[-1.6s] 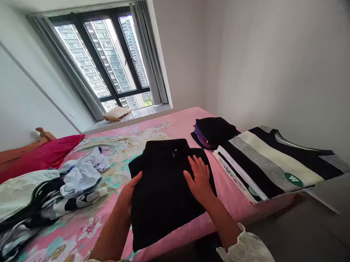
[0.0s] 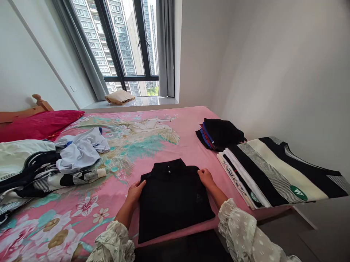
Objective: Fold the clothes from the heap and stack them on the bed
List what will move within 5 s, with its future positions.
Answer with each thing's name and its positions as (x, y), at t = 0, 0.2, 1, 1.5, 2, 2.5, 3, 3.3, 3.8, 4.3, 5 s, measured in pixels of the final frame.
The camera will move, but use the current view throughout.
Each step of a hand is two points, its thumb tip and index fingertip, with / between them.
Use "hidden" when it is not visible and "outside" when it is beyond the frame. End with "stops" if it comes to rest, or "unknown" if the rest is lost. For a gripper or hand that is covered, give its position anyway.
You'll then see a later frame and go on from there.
left hand: (147, 179)/(147, 180) (144, 177)/(146, 181) (144, 178)/(144, 179) (170, 188)/(169, 176) (171, 190)/(168, 177) (169, 188)/(167, 176) (171, 178)/(169, 176) (170, 178)/(170, 175) (162, 180)/(164, 173) (147, 180)/(144, 177) (146, 178)/(147, 180)
right hand: (198, 170)/(198, 170) (197, 168)/(195, 164) (189, 166)/(188, 167) (171, 177)/(167, 173) (176, 182)/(171, 182) (175, 176)/(170, 171) (172, 175)/(171, 176) (172, 174)/(172, 176) (173, 173)/(170, 170) (184, 166)/(185, 163) (183, 173)/(181, 168)

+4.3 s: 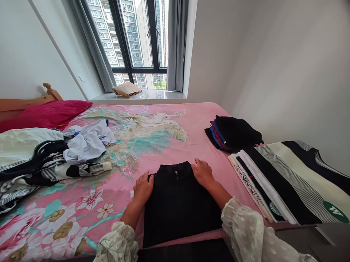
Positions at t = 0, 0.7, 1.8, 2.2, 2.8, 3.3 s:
black collared shirt: (178, 202) (178, 202) (178, 202) (181, 205) (182, 208) (183, 214)
left hand: (153, 176)/(150, 173) (152, 175)/(153, 176) (158, 219)/(153, 199) (148, 220)/(144, 212) unknown
right hand: (193, 165)/(194, 161) (192, 173)/(190, 167) (206, 204)/(207, 189) (224, 210)/(225, 203) (227, 227)/(222, 220) (218, 220)/(219, 223)

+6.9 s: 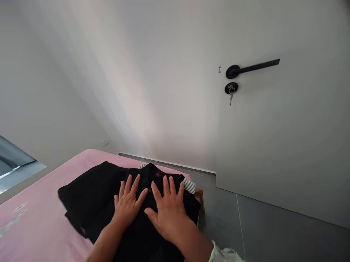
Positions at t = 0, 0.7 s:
black collared shirt: (149, 218) (167, 209)
right hand: (144, 208)/(152, 182) (173, 207)/(171, 186)

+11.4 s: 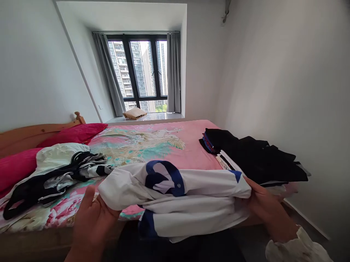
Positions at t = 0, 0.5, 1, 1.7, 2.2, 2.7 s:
white shirt with blue trim: (175, 198) (167, 207) (173, 213) (173, 196) (172, 196) (176, 208)
right hand: (237, 175)/(230, 176) (240, 160)/(235, 157) (278, 159)/(276, 155) (226, 187)/(221, 184) (219, 222)/(215, 224) (235, 209)/(238, 204)

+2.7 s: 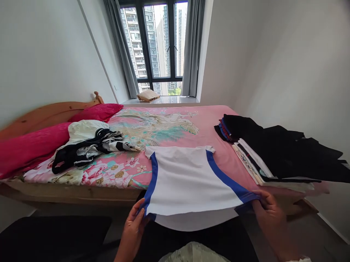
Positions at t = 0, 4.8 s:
left hand: (145, 209)/(144, 199) (158, 161)/(159, 156)

